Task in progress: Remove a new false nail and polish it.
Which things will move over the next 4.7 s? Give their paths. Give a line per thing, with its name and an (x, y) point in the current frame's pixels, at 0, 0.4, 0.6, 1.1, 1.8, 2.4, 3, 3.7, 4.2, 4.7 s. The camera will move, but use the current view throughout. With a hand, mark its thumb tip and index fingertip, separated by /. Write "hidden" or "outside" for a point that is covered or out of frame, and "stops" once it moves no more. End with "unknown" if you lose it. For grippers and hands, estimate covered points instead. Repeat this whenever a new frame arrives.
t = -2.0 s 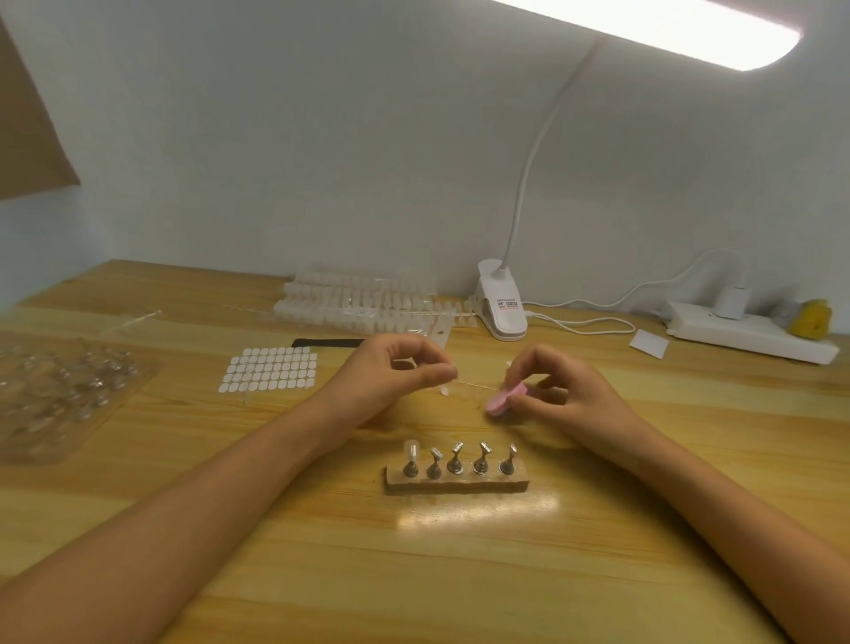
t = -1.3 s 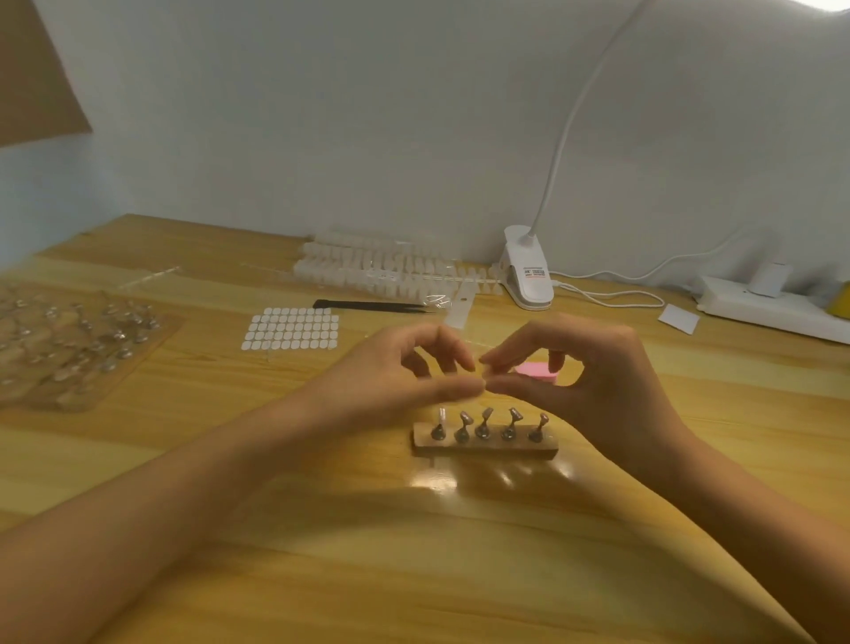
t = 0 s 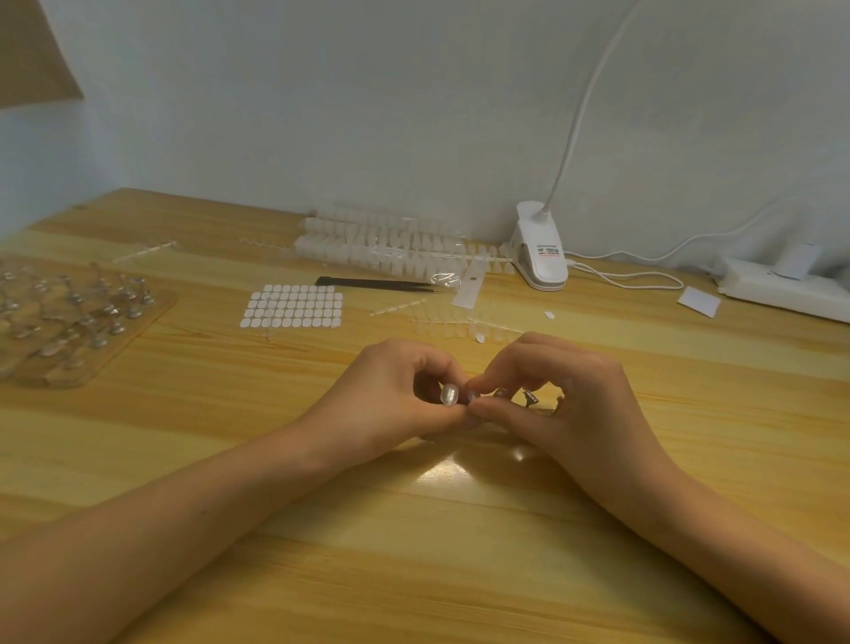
pink nail buffer block: (555, 351) (555, 351) (555, 351) (555, 351) (555, 351) (555, 351) (555, 351) (558, 348) (513, 344) (525, 330)
clear strip of false nails: (470, 325) (470, 325) (470, 325) (522, 336) (499, 329) (512, 328) (501, 348) (494, 352) stops
clear false nail: hidden hidden hidden hidden hidden hidden (461, 330) (500, 328) (498, 327) (506, 335)
left hand: (490, 414)/(478, 404) (486, 442)/(498, 393) (468, 305)/(480, 317) (511, 329)/(505, 305) (491, 336)/(485, 314) (506, 321)/(492, 323) (461, 327)/(456, 330) (500, 321)/(495, 322) (502, 329)/(497, 325) (507, 334)/(501, 331)
right hand: (466, 410)/(473, 396) (538, 319)/(520, 320) (537, 365)/(530, 336) (556, 330)/(547, 310) (508, 334)/(509, 329) (513, 335)/(519, 329) (522, 335)/(526, 337) (522, 353)/(509, 347) (508, 359)/(495, 323) (525, 339)/(521, 315)

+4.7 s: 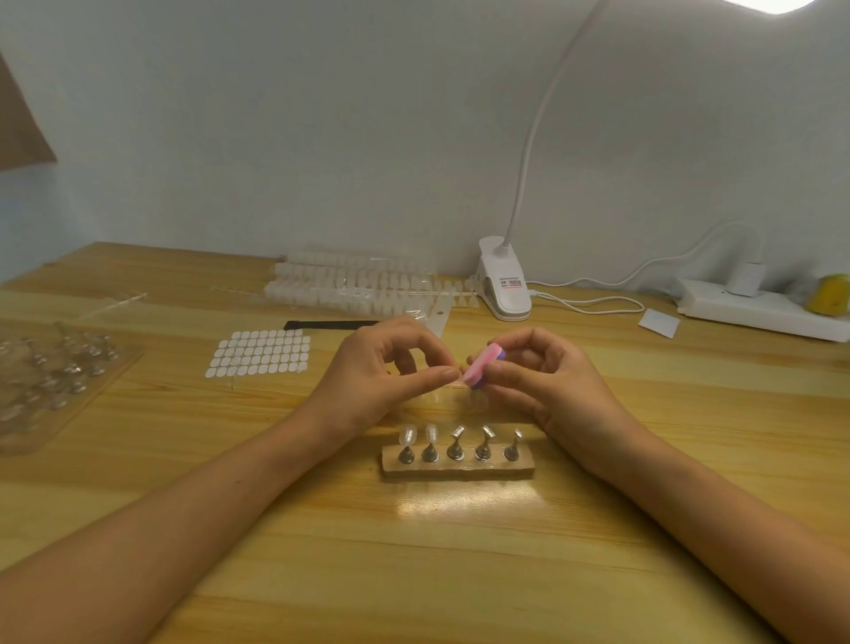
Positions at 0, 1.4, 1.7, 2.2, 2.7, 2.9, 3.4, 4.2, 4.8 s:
pink nail buffer block: (482, 365) (480, 368) (477, 375) (471, 381) (478, 372) (483, 363) (481, 367) (460, 398) (476, 377)
right hand: (481, 375)/(480, 350) (479, 379)/(486, 357) (475, 385)/(486, 361) (472, 387)/(480, 365) (476, 380)/(485, 360) (481, 377)/(487, 358) (479, 378)/(488, 358) (466, 400)/(475, 374) (475, 380)/(486, 363)

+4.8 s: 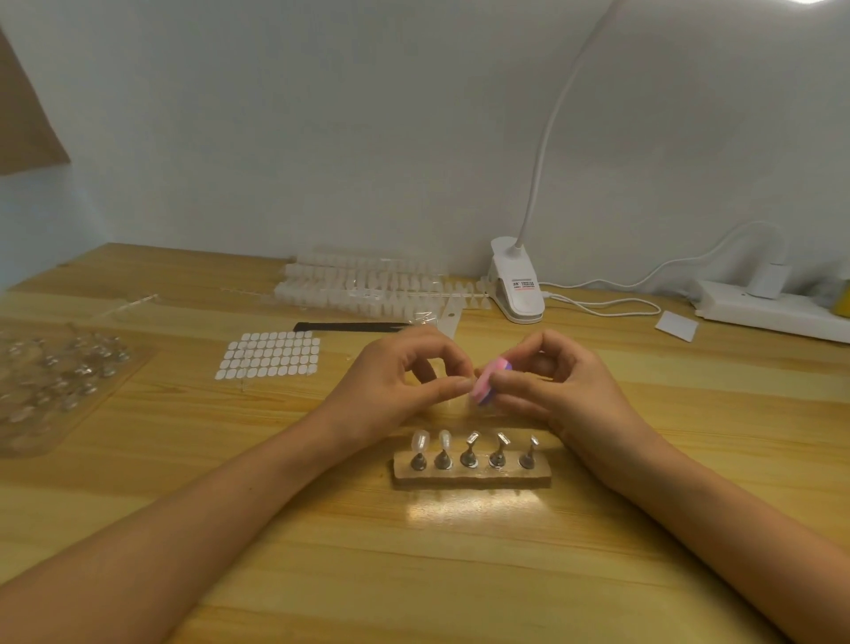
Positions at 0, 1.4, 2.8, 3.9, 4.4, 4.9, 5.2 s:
pink nail buffer block: (490, 381) (525, 374) (525, 374) (525, 374) (525, 374) (525, 374) (512, 362)
clear strip of false nails: hidden (461, 395) (461, 395) (470, 386) (479, 377) (480, 403) (480, 403)
clear false nail: (474, 384) (482, 435) (469, 440) stops
clear false nail: hidden hidden hidden hidden (463, 366) (442, 347) (459, 352)
left hand: (473, 380)/(473, 380) (479, 465)/(479, 439) (487, 452)/(464, 445) (464, 381)/(452, 356) (465, 367)/(458, 361) (440, 345)/(438, 342) (458, 348)/(455, 347)
right hand: (489, 384)/(500, 367) (493, 447)/(488, 428) (470, 450)/(471, 433) (463, 398)/(480, 378) (491, 369)/(492, 370) (517, 359)/(514, 340) (512, 372)/(504, 350)

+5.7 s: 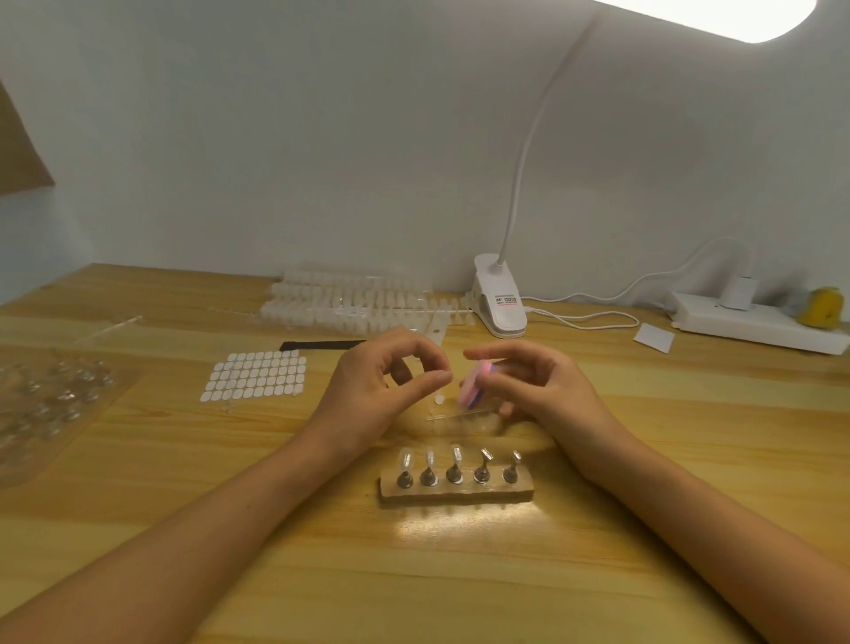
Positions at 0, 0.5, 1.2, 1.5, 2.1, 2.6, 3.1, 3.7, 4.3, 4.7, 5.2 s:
pink nail buffer block: (474, 384) (477, 390) (493, 366) (477, 385) (480, 371) (487, 367) (480, 380) (469, 405) (484, 383) (478, 387) (482, 380)
clear false nail: (452, 376) (458, 380) (468, 396) (462, 383) (462, 384) (462, 384) (463, 383) (461, 390) (466, 390) stops
left hand: (454, 374)/(453, 372) (460, 379)/(460, 378) (465, 389)/(465, 389) (463, 383)/(463, 381) (463, 383)/(462, 380) (460, 380)/(460, 380) (464, 382)/(465, 380) (463, 388)/(464, 387) (464, 388)/(466, 387) stops
right hand: (475, 375)/(467, 361) (483, 376)/(485, 366) (496, 361)/(498, 356) (483, 375)/(486, 367) (488, 368)/(491, 361) (492, 367)/(494, 360) (487, 372)/(489, 366) (472, 389)/(481, 380) (487, 372)/(492, 367) (482, 376)/(487, 368) (485, 369)/(494, 363)

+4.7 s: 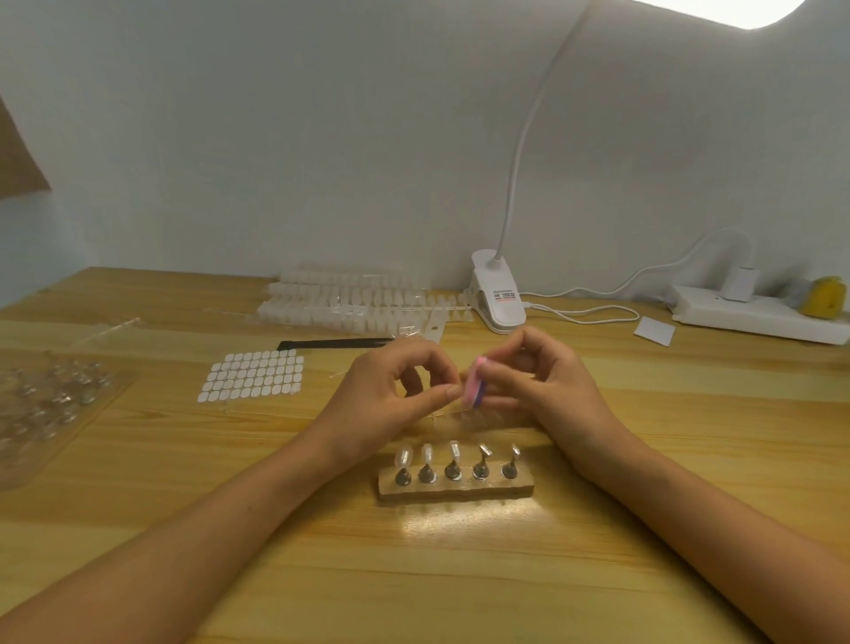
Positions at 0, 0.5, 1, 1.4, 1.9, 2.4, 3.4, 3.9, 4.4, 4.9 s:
pink nail buffer block: (475, 382) (479, 376) (482, 372) (467, 395) (473, 381) (489, 360) (523, 362) stops
clear false nail: (464, 388) (466, 388) (466, 389) (458, 385) (459, 386) (464, 390) (455, 378) (502, 378) (483, 451) (482, 450)
left hand: (462, 389)/(463, 388) (467, 388)/(465, 385) (469, 387)/(467, 384) (467, 384)/(464, 380) (465, 385)/(464, 382) (464, 384)/(466, 381) (457, 374)/(458, 378) (506, 379)/(496, 378) (504, 471)/(481, 446) (497, 468)/(476, 460)
right hand: (479, 371)/(485, 363) (483, 365)/(492, 358) (487, 360)/(490, 343) (477, 376)/(481, 366) (483, 370)/(486, 362) (495, 357)/(497, 351) (466, 387)/(446, 351) (499, 397)/(485, 372) (490, 455)/(478, 441) (487, 458)/(479, 442)

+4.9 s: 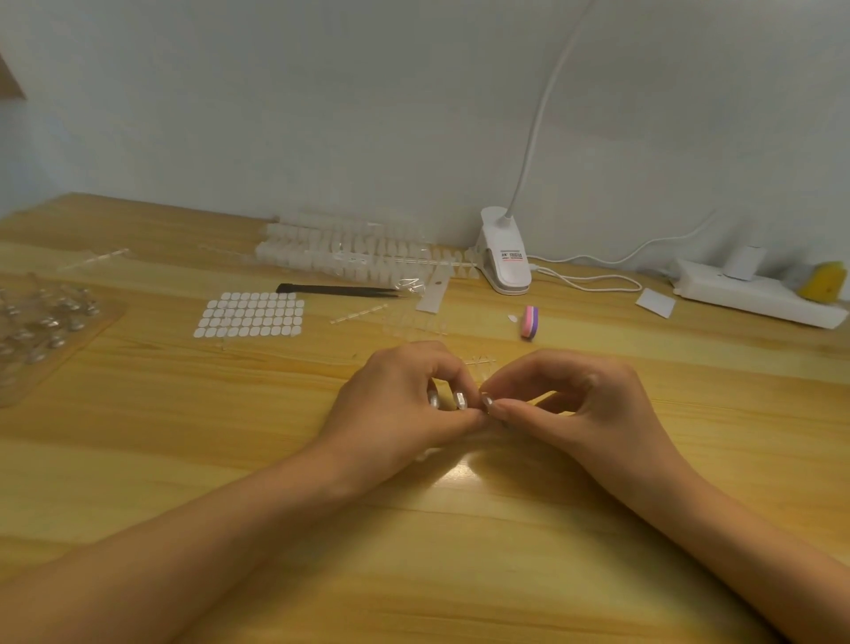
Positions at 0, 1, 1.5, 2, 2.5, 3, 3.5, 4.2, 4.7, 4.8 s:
pink nail buffer block: (530, 321) (530, 321) (530, 321) (530, 321) (530, 321) (530, 321) (530, 321) (474, 329) (465, 328) (458, 338)
clear strip of false nails: (475, 364) (475, 364) (475, 364) (461, 360) (456, 354) (461, 363) (475, 350) hidden hidden hidden
clear false nail: (486, 401) (487, 401) (489, 401) (489, 401) (489, 401) (489, 401) (489, 401) (489, 401) (463, 382) (467, 386)
clear false nail: hidden hidden hidden hidden (434, 347) (436, 338) (429, 326) (446, 330) stops
metal nail holder peg: (483, 417) (483, 417) (483, 417) (483, 417) (483, 417) (483, 417) (483, 417) (483, 417) (476, 387) (478, 390)
left hand: (500, 418)/(480, 410) (504, 419)/(483, 411) (451, 328)/(448, 331) (446, 355)/(439, 337) (435, 346)/(435, 329) (434, 336)/(427, 338) (429, 324)/(415, 322) (448, 330)/(441, 328) stops
right hand: (493, 407)/(485, 392) (496, 409)/(490, 394) (519, 341)/(513, 325) (475, 373)/(478, 345) (473, 368)/(473, 333) (481, 375)/(483, 343) (508, 318)/(501, 305) (463, 356)/(473, 305) (475, 336)/(455, 308) (462, 344)/(453, 317)

